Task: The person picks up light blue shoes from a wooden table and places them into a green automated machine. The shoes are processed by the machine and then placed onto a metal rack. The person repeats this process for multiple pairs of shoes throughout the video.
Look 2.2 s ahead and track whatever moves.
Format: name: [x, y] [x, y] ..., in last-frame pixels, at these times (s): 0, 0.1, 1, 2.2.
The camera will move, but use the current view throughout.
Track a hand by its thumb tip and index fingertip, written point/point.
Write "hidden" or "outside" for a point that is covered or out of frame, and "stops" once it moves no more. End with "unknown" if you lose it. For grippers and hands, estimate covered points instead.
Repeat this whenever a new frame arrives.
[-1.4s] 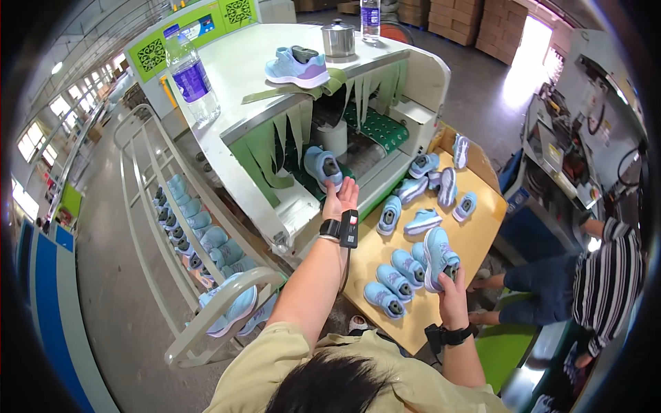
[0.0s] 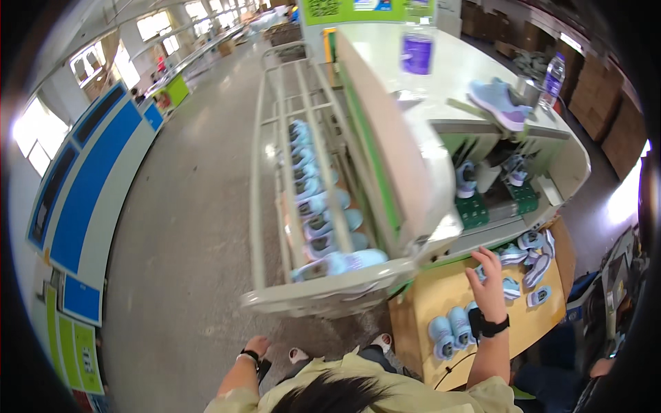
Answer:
left hand: [270, 342]/[267, 342] [267, 343]/[265, 343] [223, 382]/[225, 385] [196, 234]/[197, 234]
right hand: [471, 273]/[476, 255] [452, 297]/[458, 278] [211, 323]/[211, 312] [224, 239]/[234, 233]

